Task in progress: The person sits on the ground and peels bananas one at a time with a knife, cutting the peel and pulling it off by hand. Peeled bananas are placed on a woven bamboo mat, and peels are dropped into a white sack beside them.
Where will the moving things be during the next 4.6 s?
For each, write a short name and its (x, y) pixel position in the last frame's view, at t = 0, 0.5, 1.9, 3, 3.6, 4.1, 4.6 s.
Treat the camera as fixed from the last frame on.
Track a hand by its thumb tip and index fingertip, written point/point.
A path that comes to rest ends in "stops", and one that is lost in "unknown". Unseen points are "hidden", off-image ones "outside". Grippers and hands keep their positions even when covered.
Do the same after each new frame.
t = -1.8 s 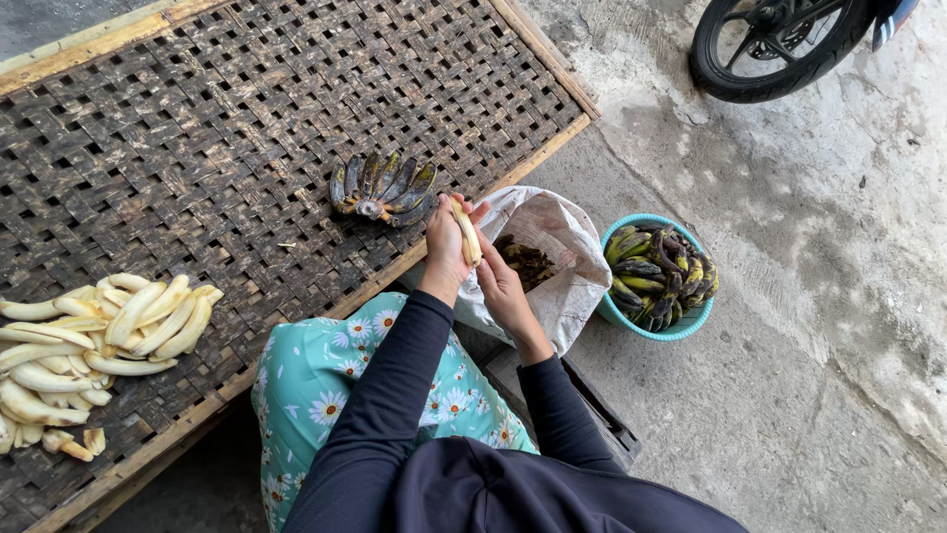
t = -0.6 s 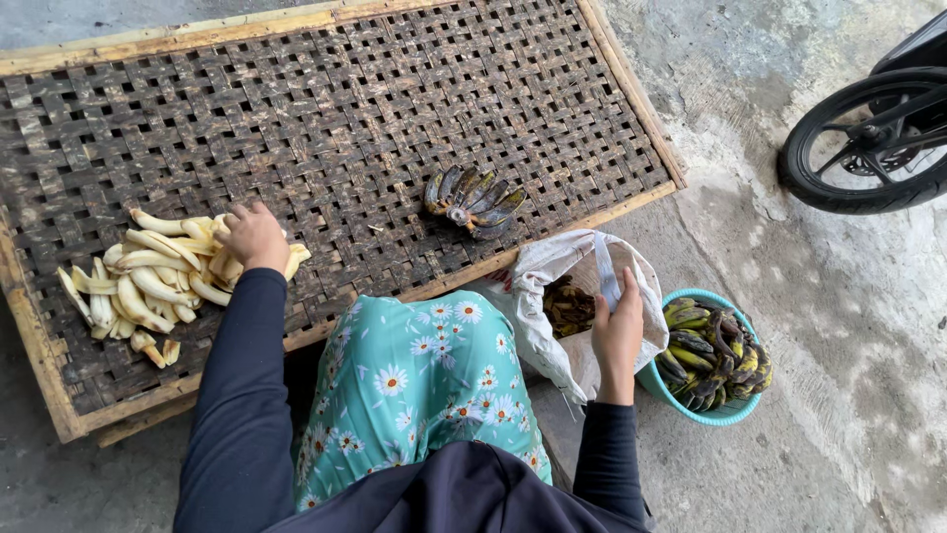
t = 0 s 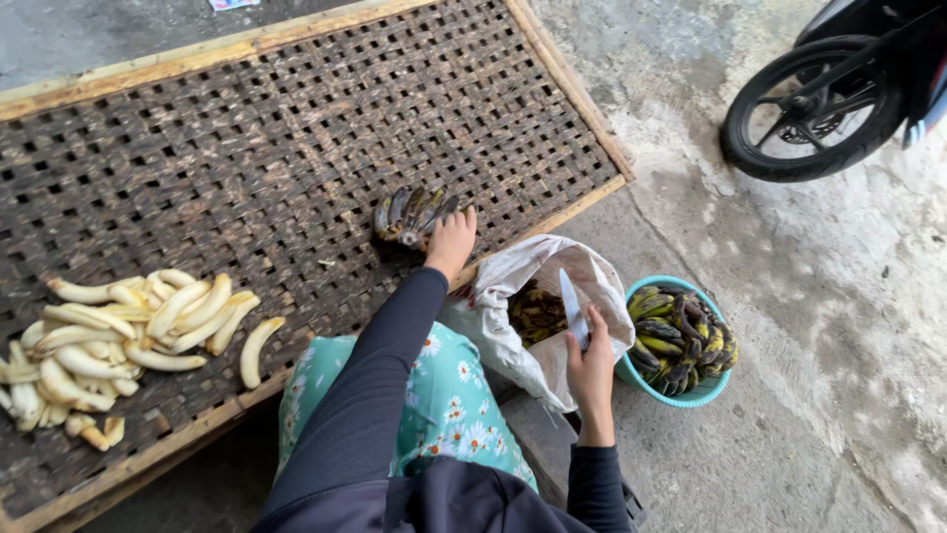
kitchen knife: (574, 311) (578, 313) (581, 287) (556, 300) (566, 309) (574, 317) (589, 266)
small yellowish banana: hidden (438, 200) (553, 267) (539, 283) (541, 285) (536, 271) (543, 265)
left hand: (468, 221)/(471, 197) (440, 209)/(430, 194) (554, 279)/(570, 264) (533, 254)/(540, 272) (537, 256)/(543, 283) (533, 257)/(545, 256) (547, 268)/(550, 263)
right hand: (568, 333)/(592, 306) (573, 334)/(597, 308) (580, 306)/(594, 279) (563, 320)/(572, 278) (575, 305)/(570, 277) (577, 299)/(573, 287) (565, 266)/(565, 267)

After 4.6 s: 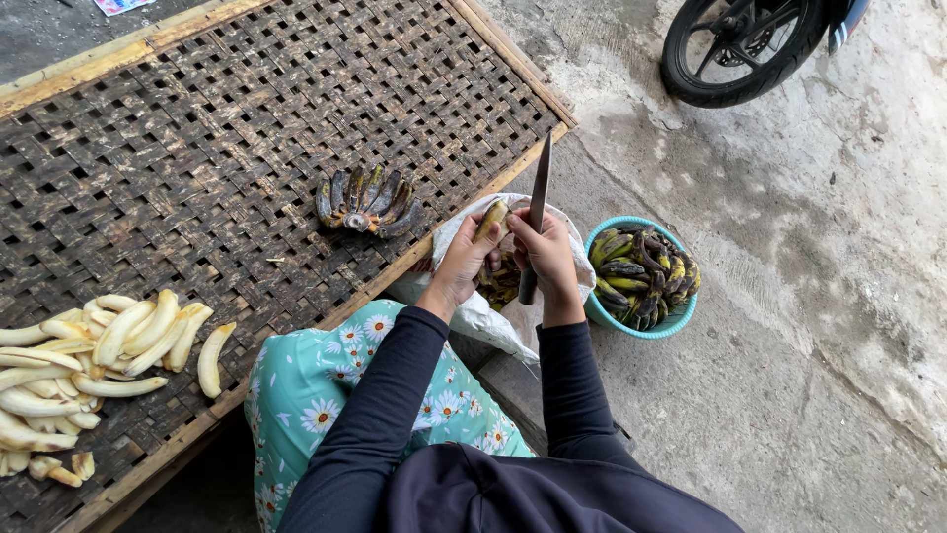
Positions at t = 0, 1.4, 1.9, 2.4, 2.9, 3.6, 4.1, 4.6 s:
kitchen knife: (536, 215) (527, 211) (543, 228) (557, 250) (571, 235) (527, 240) (465, 267) (459, 267)
small yellowish banana: (491, 222) (498, 223) (477, 221) (474, 223) (483, 223) (488, 240) (442, 228) (443, 232)
left hand: (495, 224)/(499, 219) (504, 240)/(500, 211) (476, 215)/(492, 217) (465, 211)/(475, 207) (474, 219)/(483, 208) (471, 216)/(478, 217) (411, 196)/(427, 190) (415, 193)/(432, 188)
right hand: (512, 219)/(513, 220) (509, 222)/(514, 215) (524, 221)/(519, 216) (529, 246)/(539, 227) (577, 226)/(577, 221) (494, 249)/(499, 230) (475, 287)/(473, 246) (472, 292)/(467, 253)

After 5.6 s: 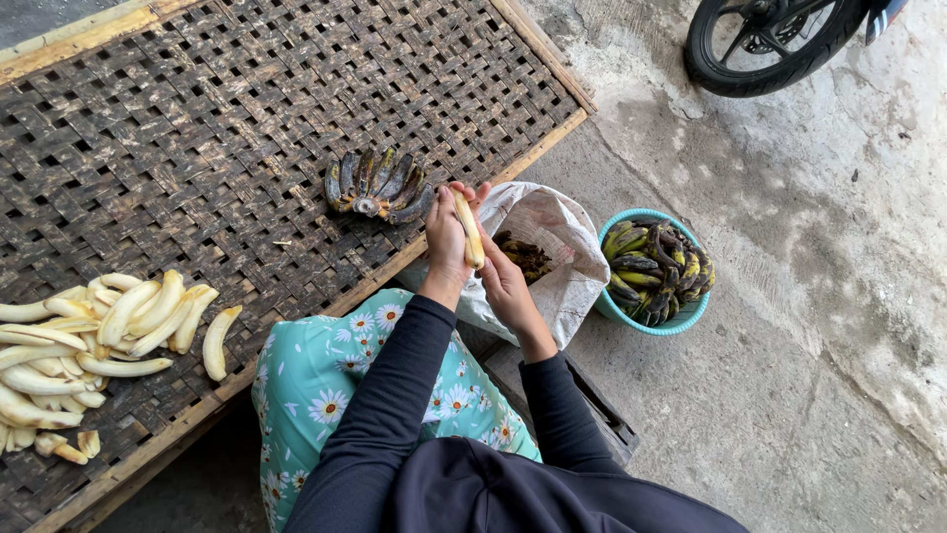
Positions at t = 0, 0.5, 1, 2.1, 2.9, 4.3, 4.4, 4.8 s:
kitchen knife: hidden hidden (412, 169) (533, 264) (572, 235) (549, 263) (541, 264) (543, 269)
small yellowish banana: (469, 228) (443, 216) (198, 225) (141, 307) stops
small dark-skinned banana: hidden hidden hidden (388, 166) (536, 209) (509, 231) (497, 214) (480, 205)
left hand: (439, 189)/(459, 192) (419, 183)/(443, 173) (225, 224)/(195, 207) (409, 170)/(401, 166) (532, 231)/(550, 213) (515, 246)/(516, 216) (495, 224)/(500, 202) (481, 207)/(483, 191)
right hand: (480, 260)/(479, 227) (455, 232)/(452, 192) (426, 201)/(428, 143) (535, 288)/(547, 261) (575, 257)/(576, 218) (565, 237)/(531, 250) (554, 236)/(524, 259) (540, 250)/(544, 257)

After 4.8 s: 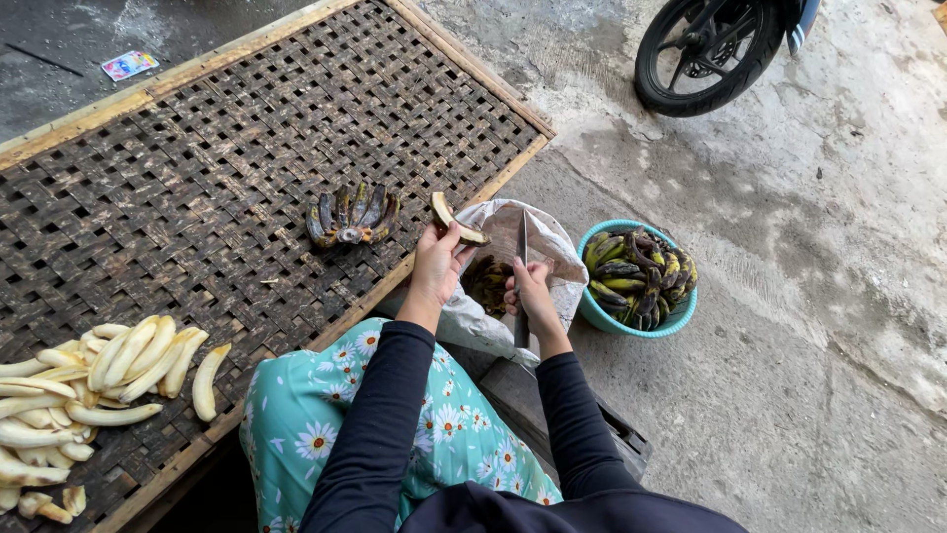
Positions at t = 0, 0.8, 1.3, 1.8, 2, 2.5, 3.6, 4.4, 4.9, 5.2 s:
kitchen knife: (522, 277) (551, 239) (529, 229) (521, 235) (542, 248) (517, 253) (530, 257) (439, 285) (433, 281) (429, 274)
small dark-skinned banana: (453, 222) (486, 247) (491, 239) (480, 238) (444, 235) (456, 231) (443, 227) (422, 251) stops
left hand: (453, 223)/(454, 209) (477, 246)/(491, 234) (492, 246)/(491, 243) (487, 233)/(487, 232) (419, 225)/(432, 223) (467, 229)/(452, 222) (439, 214)/(421, 193) (383, 222)/(402, 216) (380, 222)/(400, 218) (390, 221)/(408, 218)
right hand: (517, 258)/(523, 267) (538, 236)/(538, 241) (504, 233)/(504, 229) (498, 235)/(494, 236) (523, 241)/(518, 238) (487, 258)/(492, 241) (530, 273)/(536, 271) (453, 307)/(446, 272) (451, 300)/(442, 266) (447, 291)/(440, 256)

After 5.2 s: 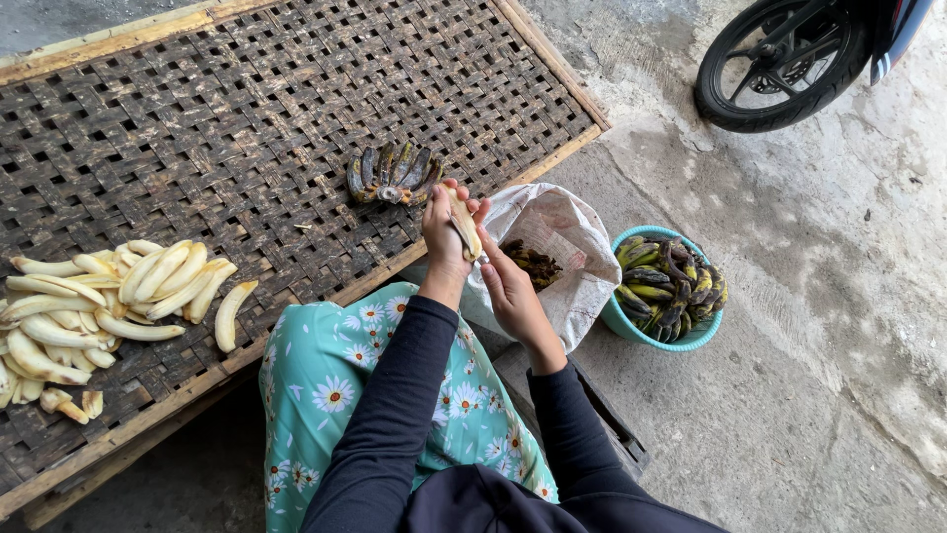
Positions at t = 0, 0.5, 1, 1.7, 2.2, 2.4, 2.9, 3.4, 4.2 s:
kitchen knife: (468, 246) (448, 213) (428, 182) (542, 235) (592, 273) (598, 285) (603, 299) (592, 303) (572, 299)
small dark-skinned banana: (463, 224) (467, 224) (450, 213) (117, 261) stops
bunch of dark bananas: (392, 173) (392, 173) (392, 173) (392, 173) (409, 174) (389, 177) (406, 161) (392, 189) (401, 183)
small brown banana: hidden hidden hidden hidden hidden hidden hidden (354, 151) (384, 124)
left hand: (436, 186)/(453, 186) (450, 192)/(461, 189) (419, 184)/(446, 172) (141, 237)/(123, 226) (389, 173)/(383, 156) (432, 183)/(429, 167) (388, 155)/(380, 164) (355, 161)/(353, 164) (398, 119)/(400, 119)
right hand: (483, 267)/(482, 230) (478, 246)/(478, 210) (462, 224)/(463, 182) (541, 254)/(568, 214) (589, 293)/(623, 266) (594, 304)/(630, 276) (600, 316)/(633, 293) (589, 320)/(618, 295) (569, 318)/(597, 293)

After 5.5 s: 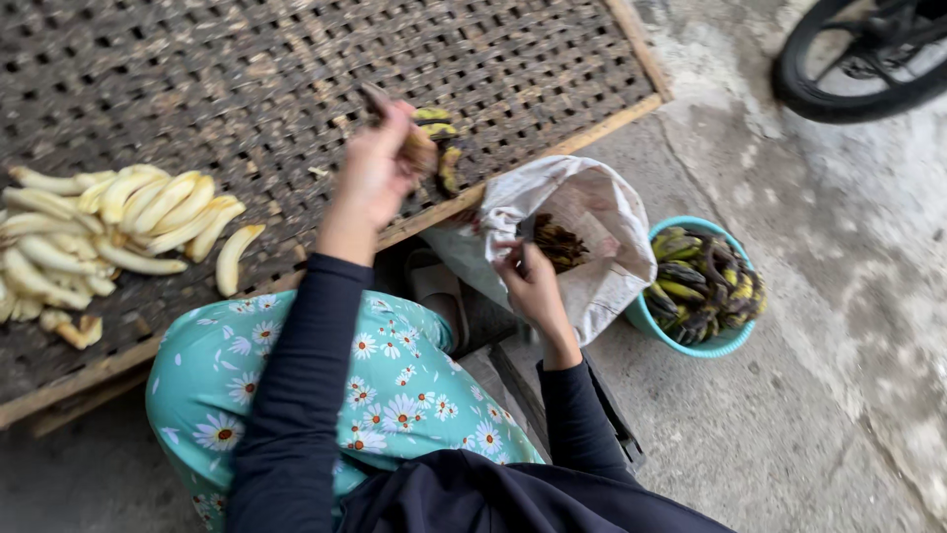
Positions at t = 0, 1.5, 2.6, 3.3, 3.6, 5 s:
kitchen knife: (524, 241) hidden (474, 163) (613, 199) (604, 207) (585, 253)
small brown banana: (397, 129) (330, 183) (372, 169) (594, 192) (592, 207) (529, 159)
left hand: (392, 112)/(408, 119) (323, 164)/(344, 164) (372, 154)/(386, 148) (602, 205)/(606, 168) (596, 213)/(602, 187) (532, 150)/(522, 126)
right hand: (495, 267)/(497, 250) (365, 250)/(381, 245) (452, 168)/(458, 171) (612, 235)/(655, 194) (602, 238)/(633, 203) (592, 226)/(589, 224)

